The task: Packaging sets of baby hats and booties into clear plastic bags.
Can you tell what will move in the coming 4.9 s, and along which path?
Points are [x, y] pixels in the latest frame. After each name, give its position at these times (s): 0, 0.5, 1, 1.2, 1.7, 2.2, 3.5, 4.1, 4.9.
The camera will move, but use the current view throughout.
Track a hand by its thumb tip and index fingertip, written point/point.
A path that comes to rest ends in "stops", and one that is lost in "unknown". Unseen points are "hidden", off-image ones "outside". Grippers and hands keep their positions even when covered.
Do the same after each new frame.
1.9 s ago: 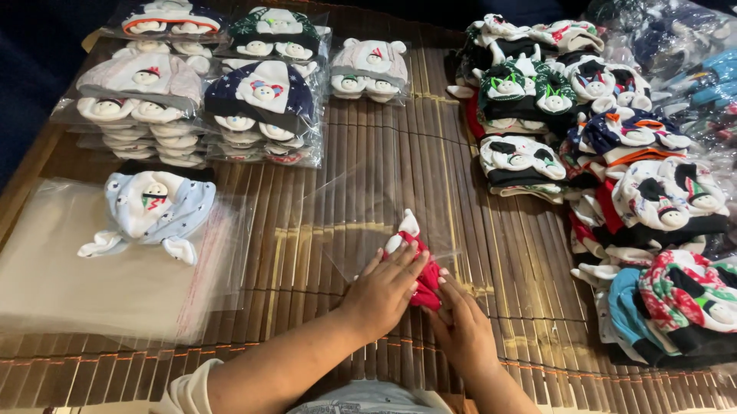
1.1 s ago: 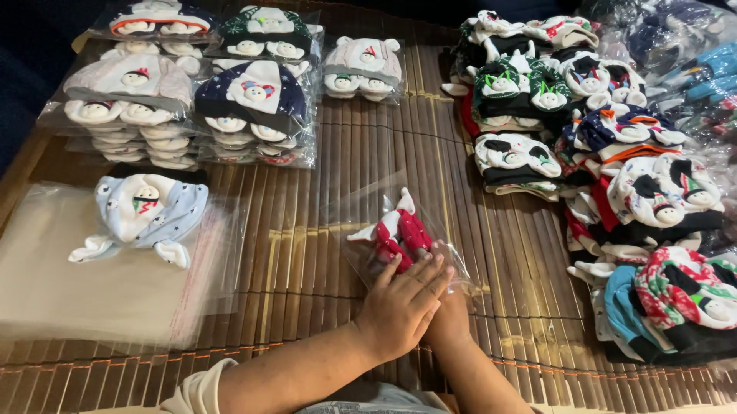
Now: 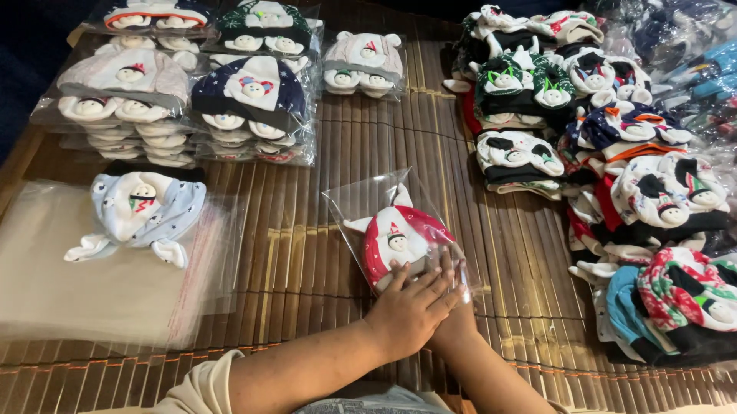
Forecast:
red and white baby hat with booties tucked in: [403, 244] [396, 234] [387, 220] [381, 213] [377, 207] [377, 206] [394, 221] [389, 225] [389, 225]
clear plastic bag: [400, 239] [395, 234] [387, 228] [384, 225] [381, 224] [383, 226] [392, 250] stops
left hand: [445, 315]/[459, 285] [435, 308]/[450, 274] [432, 309]/[451, 277] [427, 306]/[444, 273] [425, 305]/[442, 276] [394, 287]/[398, 246] [392, 229]/[392, 186] [386, 239]/[388, 194] [392, 230]/[392, 188]
right hand: [400, 292]/[405, 260] [386, 288]/[387, 256] [376, 262]/[376, 232] [377, 255]/[375, 225] [367, 260]/[365, 227] [416, 326]/[402, 286] [407, 215]/[413, 189] [391, 225]/[394, 194] [401, 224]/[402, 193]

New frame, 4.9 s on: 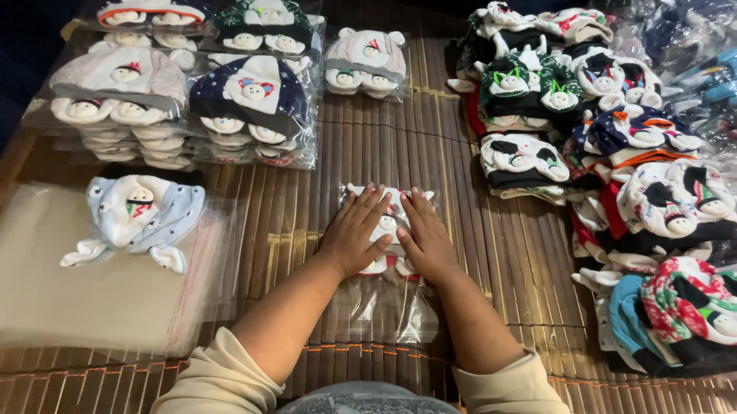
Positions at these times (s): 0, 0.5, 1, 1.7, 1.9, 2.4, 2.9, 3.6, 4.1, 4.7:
clear plastic bag: [388, 261] [384, 261] [383, 258] [386, 254] [387, 249] [392, 234] [386, 237] stops
left hand: [391, 236]/[392, 193] [330, 246]/[318, 251] [327, 274]/[323, 274] [326, 273]/[327, 272] [327, 264]/[330, 262] [333, 252]/[328, 252] [328, 276]/[325, 273] [324, 270]/[320, 274] [335, 241]/[328, 247] [332, 243]/[327, 244]
right hand: [400, 230]/[402, 198] [443, 277]/[444, 268] [437, 285]/[442, 280] [444, 285]/[445, 282] [446, 279]/[446, 277] [457, 271]/[457, 267] [441, 289]/[440, 283] [444, 288]/[446, 290] [442, 252]/[443, 256] [443, 252]/[444, 257]

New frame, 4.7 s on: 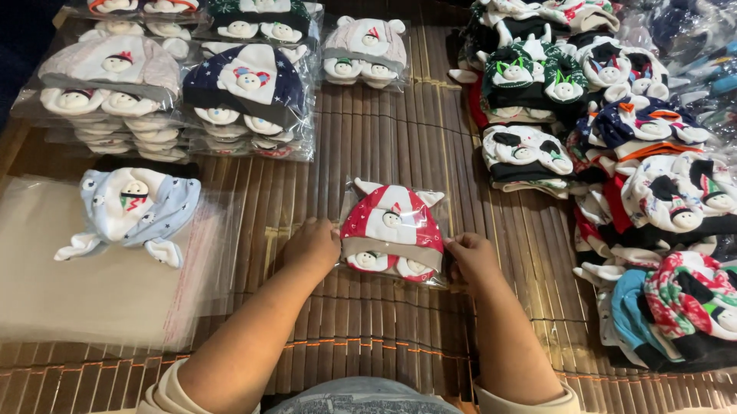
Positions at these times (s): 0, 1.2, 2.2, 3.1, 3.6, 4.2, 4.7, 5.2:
left hand: [335, 233]/[330, 234] [394, 216]/[392, 182] [392, 214]/[394, 187] [390, 215]/[393, 187] [386, 205]/[376, 170] [394, 226]/[397, 192] [391, 229]/[392, 196] [389, 229]/[391, 196]
right hand: [447, 243]/[447, 247] [399, 221]/[402, 190] [398, 222]/[400, 192] [397, 220]/[400, 192] [403, 215]/[414, 185] [401, 222]/[400, 196] stops

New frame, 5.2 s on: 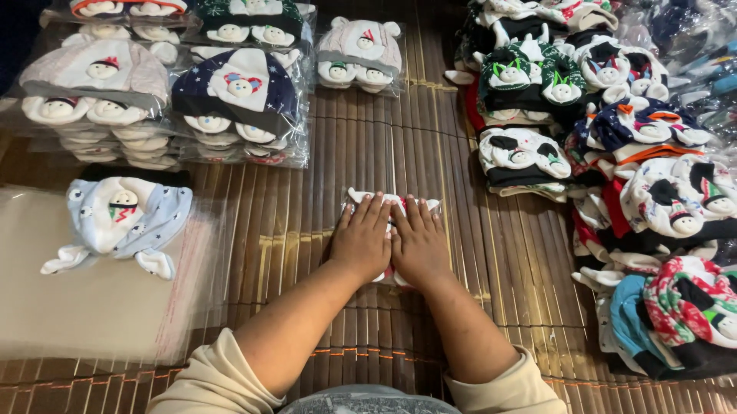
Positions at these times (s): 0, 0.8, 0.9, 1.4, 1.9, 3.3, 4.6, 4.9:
red and white baby hat with booties tucked in: [390, 239] [391, 239] [391, 238] [389, 239] [392, 240] [383, 260] [417, 152] [399, 71]
clear plastic bag: [390, 240] [391, 240] [391, 239] [389, 239] [392, 240] [383, 260] [417, 152] [399, 71]
left hand: [386, 235]/[388, 202] [380, 221]/[369, 190] [381, 222]/[370, 191] [386, 231]/[371, 196] [398, 243]/[385, 201] [356, 251]/[352, 234] [350, 212]/[347, 187] [349, 214]/[352, 186]
right hand: [395, 234]/[394, 205] [411, 222]/[418, 193] [409, 223]/[416, 194] [396, 232]/[407, 203] [392, 238]/[409, 204] [384, 319]/[378, 276] [450, 170]/[458, 155] [429, 81]/[440, 69]

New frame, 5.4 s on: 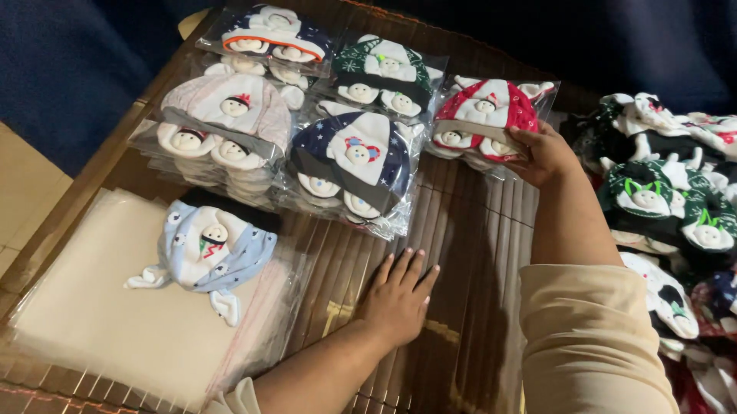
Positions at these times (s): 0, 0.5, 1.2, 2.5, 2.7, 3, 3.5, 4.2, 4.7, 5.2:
white baby hat with black brim: [651, 301] [651, 301] [651, 301] [645, 254] [630, 240] [527, 216] [467, 316] [455, 358] [455, 353] [455, 350]
white bootie with black cuff: [618, 275] [618, 275] [618, 275] hidden hidden hidden [448, 318] [441, 367] [434, 350] [390, 321]
white bootie with black cuff: [670, 302] [670, 302] [670, 302] hidden hidden hidden [505, 347] [491, 395] [494, 370] [558, 354]
left hand: [426, 300]/[433, 266] [426, 301]/[434, 266] [424, 298]/[438, 267] [422, 297]/[434, 268] [423, 296]/[435, 268] [441, 321]/[458, 298] [421, 313]/[437, 267] [438, 337]/[442, 321] [432, 363]/[444, 328] [380, 331]/[408, 310]
right hand: [516, 131]/[517, 121] [512, 130]/[544, 107] [543, 251]/[565, 220] [676, 265]/[674, 259] [665, 238]/[668, 238] [564, 216]/[565, 209] [455, 367]/[458, 345] [464, 405]/[483, 372] [490, 393]/[493, 351] [544, 372]/[566, 345]

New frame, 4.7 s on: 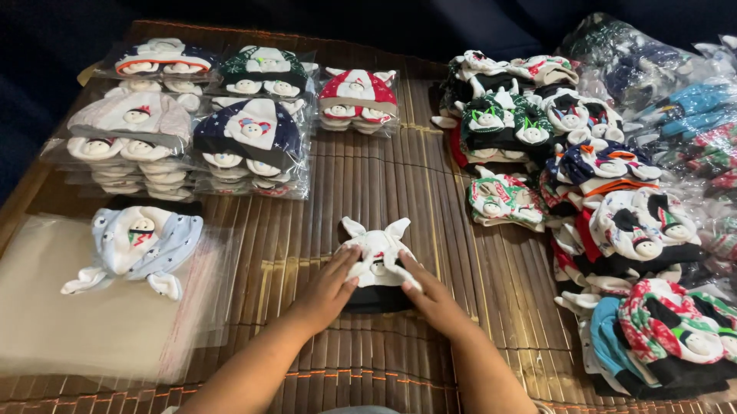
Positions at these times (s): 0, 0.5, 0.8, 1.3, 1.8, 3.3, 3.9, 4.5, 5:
white bootie with black cuff: [351, 265] [310, 253] [305, 260] stops
white bootie with black cuff: [403, 267] [449, 241] [437, 252] [437, 250] [435, 251] [373, 296] [404, 289] [404, 300] [404, 300]
left hand: [356, 279]/[359, 249] [309, 271]/[327, 245] [299, 290]/[323, 268] [386, 267]/[388, 254] [384, 283]/[376, 251] [366, 271]/[372, 261] [380, 281]/[383, 270] [379, 288]/[388, 274] [376, 296]/[397, 274]
right hand: [404, 284]/[400, 254] [443, 259]/[451, 232] [426, 276]/[417, 250] [426, 276]/[414, 252] [423, 276]/[419, 245] [370, 328]/[360, 304] [391, 309]/[392, 283] [409, 325]/[406, 297] [405, 320]/[400, 295]

